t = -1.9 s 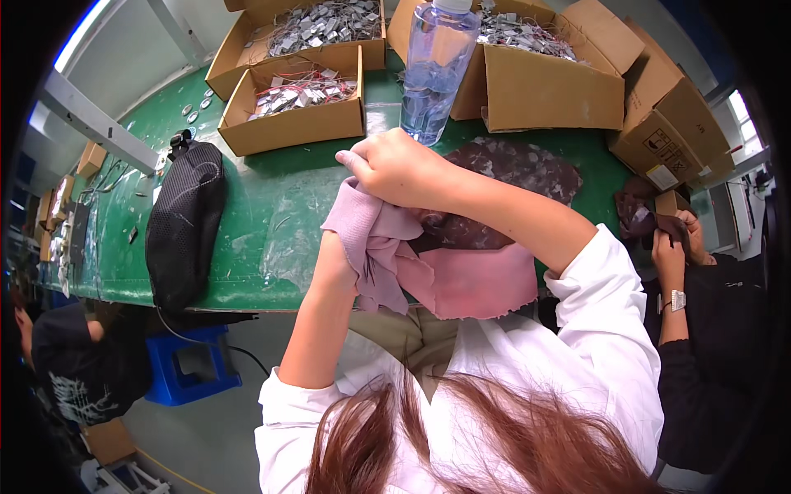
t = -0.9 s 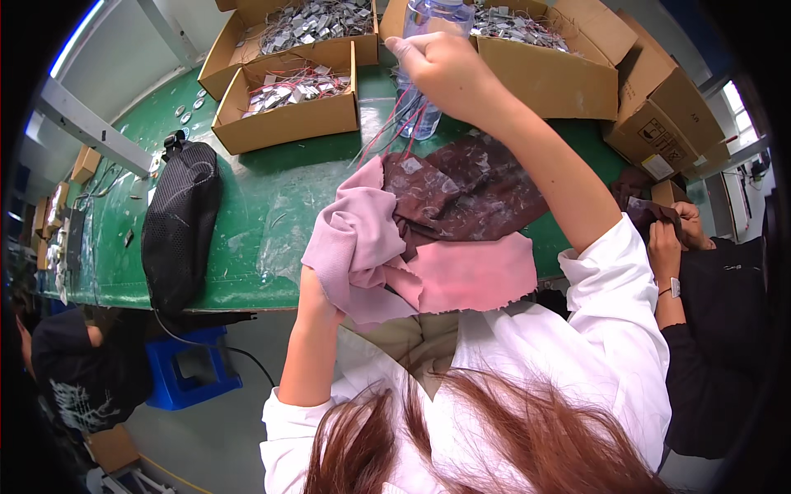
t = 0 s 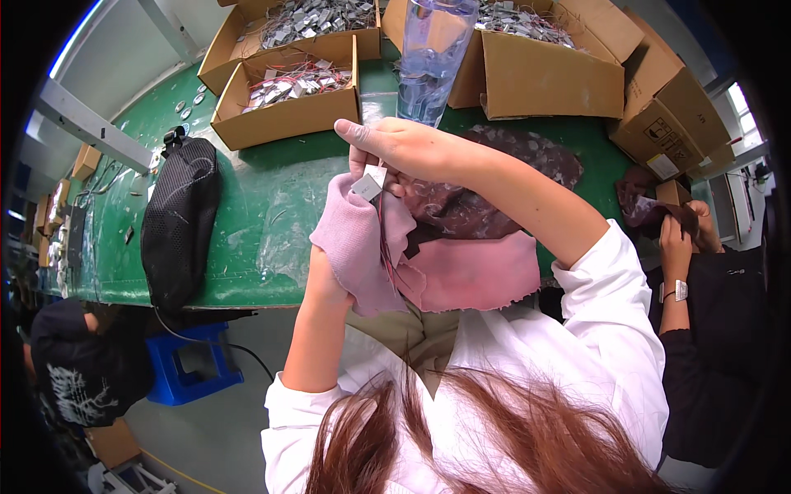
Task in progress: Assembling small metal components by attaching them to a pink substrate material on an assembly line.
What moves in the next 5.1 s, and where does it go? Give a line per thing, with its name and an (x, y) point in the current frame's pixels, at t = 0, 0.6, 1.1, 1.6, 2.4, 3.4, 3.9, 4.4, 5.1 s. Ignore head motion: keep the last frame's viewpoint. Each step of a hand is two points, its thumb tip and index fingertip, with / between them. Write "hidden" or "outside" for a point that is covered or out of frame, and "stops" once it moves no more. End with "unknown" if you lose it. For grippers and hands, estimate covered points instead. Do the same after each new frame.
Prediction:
bunch of small metal components with red and black wires: (370, 185) (348, 197) (344, 200) (352, 198) (350, 201) (330, 199) (337, 189) (373, 195) (374, 190)
left hand: (375, 187)/(375, 182) (355, 194)/(342, 187) (353, 204)/(346, 191) (350, 205)/(351, 187) (336, 213)/(354, 189) (317, 213)/(338, 199) (330, 209)/(345, 189) (358, 209)/(361, 175) (361, 206)/(364, 173)
right hand: (334, 129)/(365, 180) (357, 181)/(345, 181) (358, 186)/(344, 177) (355, 167)/(349, 176) (370, 142)/(376, 156) (381, 199)/(388, 193) (373, 177)/(371, 159) (365, 178)/(360, 179) (378, 173)/(388, 176)

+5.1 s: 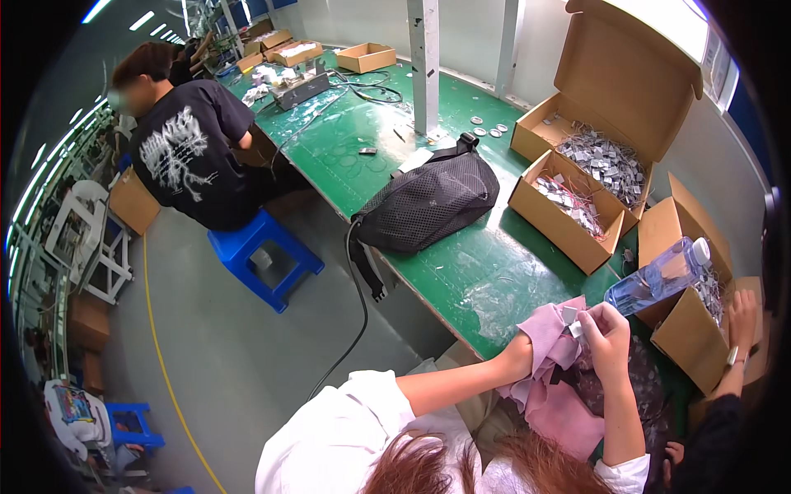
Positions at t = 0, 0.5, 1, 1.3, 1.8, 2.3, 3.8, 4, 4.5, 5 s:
pink cloth: (548, 361) (544, 354) (545, 356) (545, 356) (539, 356) (544, 353) (536, 358) (540, 359) (532, 358) (532, 357)
bunch of small metal components with red and black wires: (572, 322) (565, 321) (565, 326) (565, 325) (560, 323) (555, 319) (558, 331) (561, 331) (554, 311) (553, 306)
left hand: (563, 325)/(575, 307) (556, 331)/(563, 319) (558, 329)/(560, 323) (555, 327)/(559, 317) (546, 325)/(550, 314) (543, 318)/(547, 309) (550, 316)/(552, 311) (551, 320)/(553, 311) (536, 306)/(548, 312) (538, 305)/(550, 310)
right hand: (583, 316)/(584, 322) (568, 312)/(562, 313) (567, 315)/(560, 314) (568, 306)/(561, 316) (562, 321)/(558, 317) (591, 299)/(585, 297) (564, 313)/(560, 305) (563, 311)/(558, 311) (556, 328)/(567, 311) (552, 324)/(556, 310)

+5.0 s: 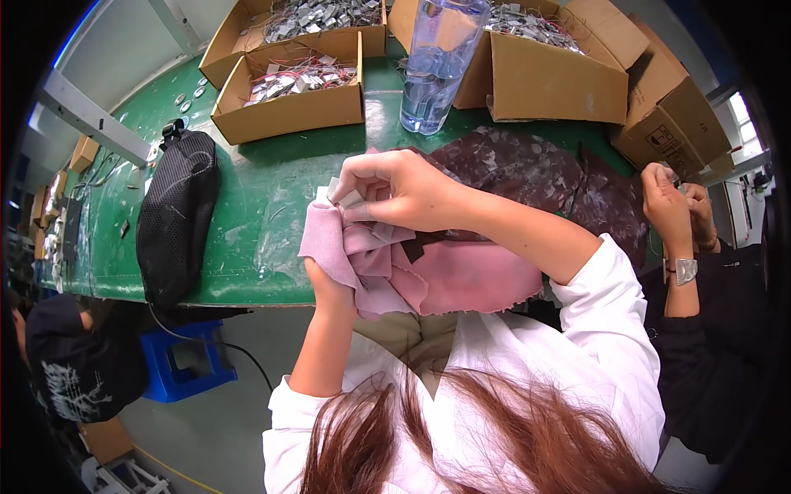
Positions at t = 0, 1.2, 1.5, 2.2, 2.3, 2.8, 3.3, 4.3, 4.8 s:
pink cloth: (373, 256) (374, 254) (373, 254) (377, 248) (374, 250) (402, 243) (393, 246) (383, 234) (379, 261)
bunch of small metal components with red and black wires: (339, 195) (336, 194) (340, 193) (345, 184) hidden hidden hidden (388, 132) (372, 226)
left hand: (325, 209)/(348, 196) (319, 207)/(345, 197) (323, 206)/(347, 197) (337, 199)/(352, 193) (348, 199)/(359, 192) (402, 197)/(406, 196) (368, 178)/(384, 169) (368, 207)/(377, 194) (409, 222)/(402, 206)
right hand: (350, 216)/(341, 199) (363, 199)/(360, 197) (354, 190)/(367, 209) (357, 162)/(355, 165) (338, 177)/(340, 173) (348, 184)/(363, 185) (352, 166)/(371, 168) (373, 84)/(397, 91) (335, 181)/(356, 187)

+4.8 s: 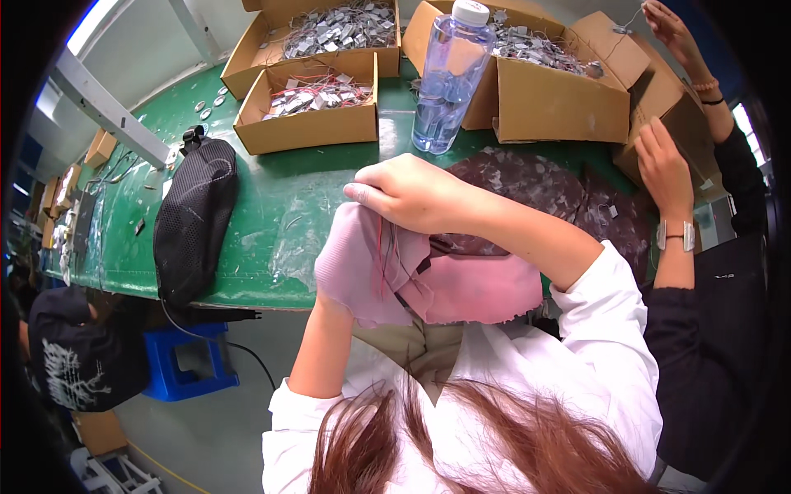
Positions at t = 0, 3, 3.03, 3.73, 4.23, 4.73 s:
bunch of small metal components with red and black wires: (384, 235) (403, 183) (405, 180) (374, 238) (372, 233) (404, 151)
left hand: (419, 234)/(413, 219) (381, 218)/(379, 202) (383, 218)/(380, 202) (367, 211)/(396, 194) (367, 206)/(399, 203) (389, 204)/(402, 196)
right hand: (353, 191)/(371, 199) (386, 136)/(409, 145) (391, 131)/(415, 141) (353, 190)/(363, 197) (351, 186)/(363, 191) (396, 90)/(412, 116)

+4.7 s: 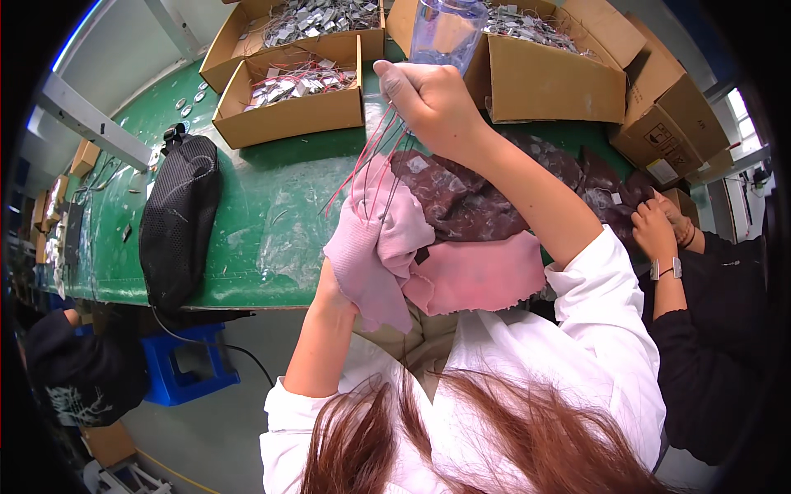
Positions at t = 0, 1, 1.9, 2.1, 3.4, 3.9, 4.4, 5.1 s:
bunch of small metal components with red and black wires: (389, 136) (347, 225) (380, 160) (395, 131) (386, 283) (398, 167) (398, 227) (373, 206)
left hand: (375, 194)/(390, 185) (409, 237)/(410, 213) (370, 213)/(379, 193) (373, 217)/(379, 194) (388, 206)/(390, 183) (382, 210)/(391, 198) (405, 211)/(412, 199) (371, 220)/(370, 196)
right hand: (377, 70)/(396, 98) (346, 174)/(369, 194) (371, 115)/(395, 135) (393, 80)/(422, 106) (348, 186)/(363, 192) (375, 110)/(398, 119) (351, 186)/(381, 191) (419, 97)/(442, 106)

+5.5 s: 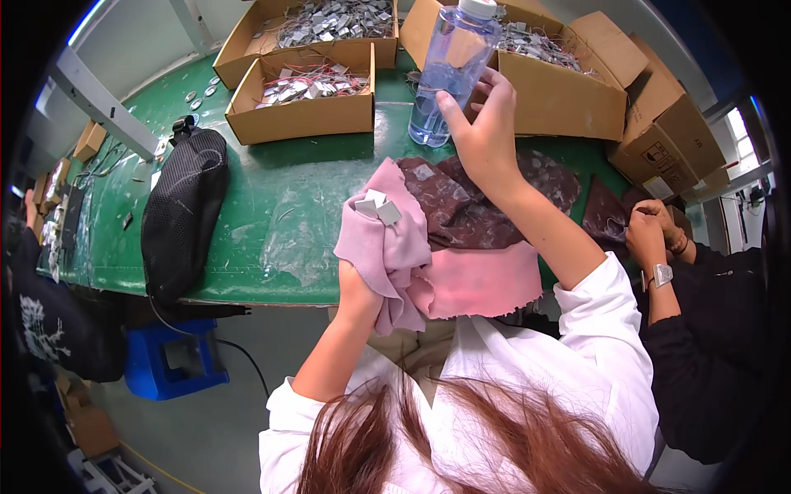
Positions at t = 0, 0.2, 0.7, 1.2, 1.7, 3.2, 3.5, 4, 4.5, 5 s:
pink cloth: (393, 253) (387, 252) (400, 254) (403, 261) (407, 252) (406, 249) (408, 250) (397, 250) (411, 260) (409, 260)
bunch of small metal components with red and black wires: (378, 207) (374, 209) (388, 207) (375, 206) (397, 198) (392, 191) (401, 198) (384, 197) hidden hidden
left hand: (373, 221)/(371, 198) (369, 214)/(376, 200) (385, 216)/(392, 200) (389, 219)/(404, 215) (381, 208)/(399, 199) (387, 204)/(395, 191) (402, 211)/(410, 198) (385, 204)/(392, 195) (422, 210)/(418, 200) (429, 227)/(423, 211)
right hand: (438, 97)/(480, 73) (448, 145)/(459, 112) (422, 213)/(416, 208) (473, 234)/(456, 234) (444, 255)/(433, 257) (430, 255)/(432, 238) (440, 250)/(439, 236) (436, 227)/(443, 212) (397, 193)/(406, 196) (388, 196)/(394, 198)

